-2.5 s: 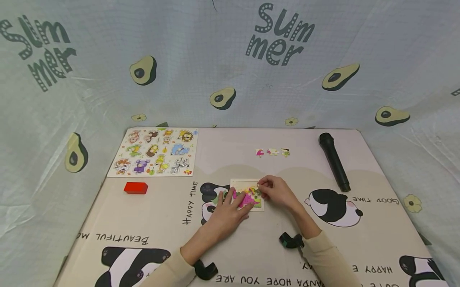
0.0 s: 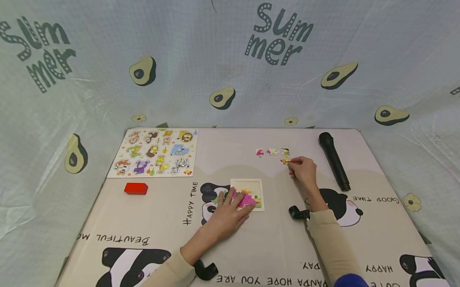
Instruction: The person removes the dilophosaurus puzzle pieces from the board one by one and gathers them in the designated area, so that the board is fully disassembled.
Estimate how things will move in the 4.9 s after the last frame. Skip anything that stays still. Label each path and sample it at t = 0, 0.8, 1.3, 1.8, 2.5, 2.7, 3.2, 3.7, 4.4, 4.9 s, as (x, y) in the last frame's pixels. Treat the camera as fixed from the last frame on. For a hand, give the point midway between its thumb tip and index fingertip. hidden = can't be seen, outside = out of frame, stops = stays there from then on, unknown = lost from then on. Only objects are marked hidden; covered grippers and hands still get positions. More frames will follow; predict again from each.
pink and yellow puzzle piece: (247, 193) (247, 193) (247, 193) (247, 193) (246, 193) (246, 193) (245, 193) (245, 193) (259, 177) (270, 166)
right hand: (287, 162) (278, 163) (261, 176) (249, 189) (247, 193) (247, 192) (244, 193) (244, 193) (258, 177) (270, 166)

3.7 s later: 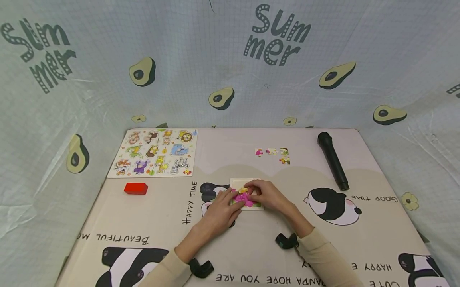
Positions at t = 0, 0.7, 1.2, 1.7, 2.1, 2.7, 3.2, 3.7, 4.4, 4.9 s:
pink and yellow puzzle piece: (244, 193) (258, 176) (269, 166) (273, 161) stops
right hand: (243, 193) (257, 176) (269, 166) (272, 161) (272, 161) (271, 161) (272, 161) (266, 163) (244, 185) (239, 193)

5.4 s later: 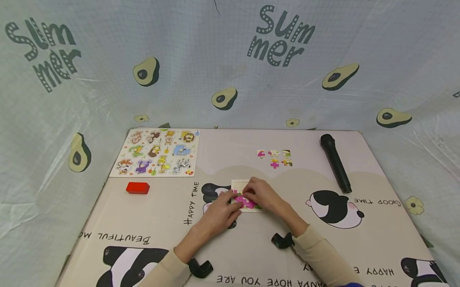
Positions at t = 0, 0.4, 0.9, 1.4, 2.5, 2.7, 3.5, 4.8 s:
pink and green edge puzzle piece: (239, 195) (239, 194) (238, 194) (238, 194) (249, 180) (253, 175) (262, 164) (262, 163)
right hand: (240, 195) (241, 194) (241, 194) (239, 193) (250, 179) (253, 175) (262, 163) (261, 163)

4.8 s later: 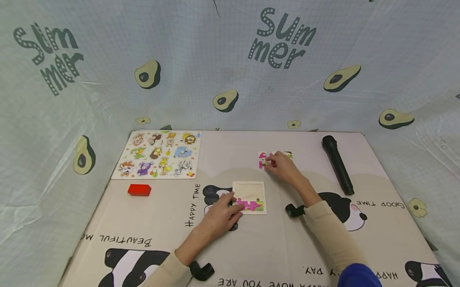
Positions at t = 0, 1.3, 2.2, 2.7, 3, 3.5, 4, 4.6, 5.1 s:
right hand: (263, 165) (259, 193) (257, 207) (257, 206) (257, 205) (255, 204) (255, 205) (256, 206) (262, 204)

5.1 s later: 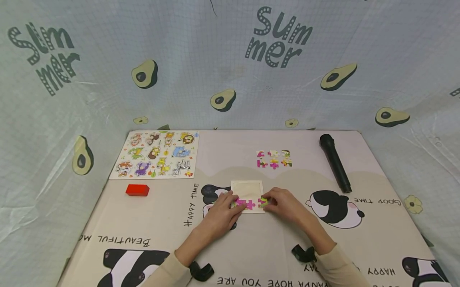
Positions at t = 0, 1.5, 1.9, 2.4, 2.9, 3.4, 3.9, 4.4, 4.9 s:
green corner puzzle piece: (264, 203) (289, 175) stops
right hand: (260, 203) (287, 177) (287, 177) (287, 177) (287, 175) (273, 179) (258, 189) (249, 201) (247, 206)

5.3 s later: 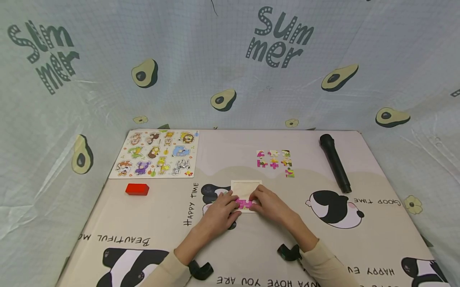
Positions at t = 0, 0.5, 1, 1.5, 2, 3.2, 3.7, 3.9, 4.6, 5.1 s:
mostly pink puzzle piece: (247, 204) (247, 204) (248, 204) (248, 204) (257, 190) (275, 173) stops
right hand: (247, 205) (248, 204) (248, 203) (249, 203) (259, 188) (278, 171) (278, 171) (276, 173) (274, 174) (269, 174)

